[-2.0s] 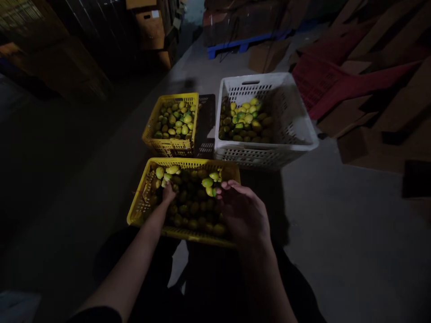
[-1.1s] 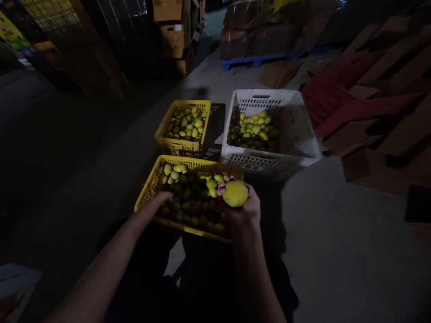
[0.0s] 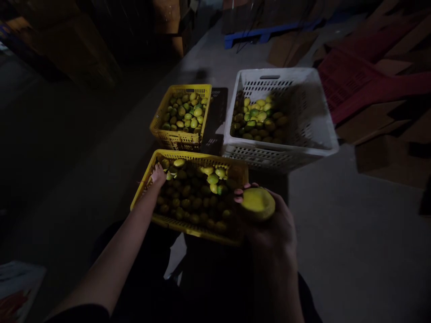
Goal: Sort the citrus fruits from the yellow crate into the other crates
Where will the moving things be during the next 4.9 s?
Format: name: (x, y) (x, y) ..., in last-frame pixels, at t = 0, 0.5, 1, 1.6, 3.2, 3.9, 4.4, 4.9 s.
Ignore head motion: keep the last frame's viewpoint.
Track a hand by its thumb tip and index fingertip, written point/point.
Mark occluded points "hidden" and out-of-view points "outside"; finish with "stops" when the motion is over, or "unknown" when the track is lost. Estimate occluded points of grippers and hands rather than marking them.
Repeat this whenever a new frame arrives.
large yellow-green lemon: (258, 203) (250, 198) (252, 195) (211, 201) (220, 198) (215, 200) (219, 212) (221, 217)
yellow lemon: hidden hidden (188, 194) (180, 172) (193, 180) (176, 176) (175, 193) (179, 210)
left hand: (164, 175)/(160, 168) (171, 186)/(168, 182) (191, 195)/(189, 188) (173, 168)/(182, 167) (187, 175)/(198, 181) (166, 163)/(188, 173) (169, 175)/(184, 177) (181, 186)/(195, 202)
right hand: (260, 188)/(257, 184) (257, 183)/(253, 182) (265, 181)/(257, 179) (218, 181)/(210, 183) (238, 190)/(218, 186) (217, 193)/(209, 187) (224, 196)/(215, 191) (224, 190)/(211, 200)

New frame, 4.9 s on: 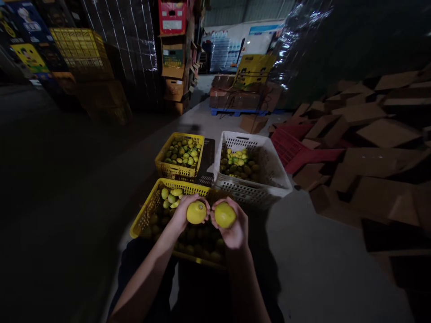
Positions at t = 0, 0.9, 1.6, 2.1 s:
large yellow-green lemon: (225, 215) (215, 203) (212, 207) (214, 204)
yellow lemon: (197, 212) (195, 195) (187, 200) (190, 196)
left hand: (199, 194)/(207, 207) (190, 188)/(200, 190) (184, 186)/(191, 189) (187, 186)/(196, 184)
right hand: (227, 197)/(218, 205) (219, 193)/(215, 195) (213, 205)/(213, 197) (221, 191)/(213, 195)

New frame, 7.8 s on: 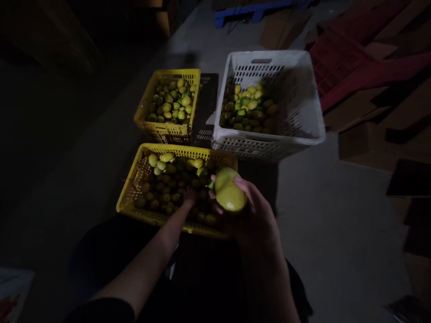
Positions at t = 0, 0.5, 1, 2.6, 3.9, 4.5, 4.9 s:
oval green-yellow lemon: (230, 189) (228, 197) (242, 200) (175, 189) (174, 181) (184, 178) (187, 187)
yellow lemon: hidden hidden (195, 185) (149, 175) (148, 180) (154, 175) (163, 182)
right hand: (222, 193)/(231, 182) (236, 179)/(223, 177) (251, 176)/(235, 174) (178, 171)/(173, 177) (164, 197)/(178, 172) (194, 179)/(194, 166) (178, 183)/(183, 173)

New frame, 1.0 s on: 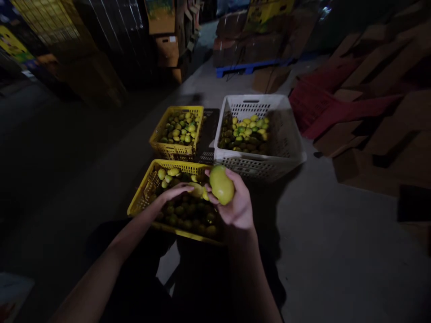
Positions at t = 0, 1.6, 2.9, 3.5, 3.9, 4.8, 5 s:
oval green-yellow lemon: (222, 185) (180, 185) (180, 173) (187, 174) (188, 180) (181, 186) (183, 186)
yellow lemon: (196, 190) (162, 176) (163, 175) (167, 172) (173, 176) (165, 179) (167, 184)
left hand: (193, 184)/(195, 184) (156, 167)/(167, 170) (171, 179)/(166, 165) (158, 170)/(165, 168) (167, 175)/(176, 172) (171, 179)/(174, 176) (178, 194)/(174, 173)
right hand: (225, 168)/(218, 170) (183, 171)/(179, 176) (173, 182)/(183, 169) (192, 172)/(194, 167) (182, 175)/(186, 172) (178, 174)/(181, 173) (185, 172)/(183, 181)

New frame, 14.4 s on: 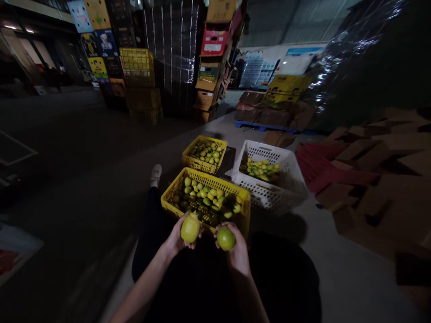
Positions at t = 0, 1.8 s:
round green lemon: (226, 238) (226, 217)
pointed yellow lemon: (190, 228) (194, 212)
left hand: (189, 210)/(202, 227) (192, 202)/(198, 205)
right hand: (228, 224)/(225, 225) (232, 209)/(221, 208)

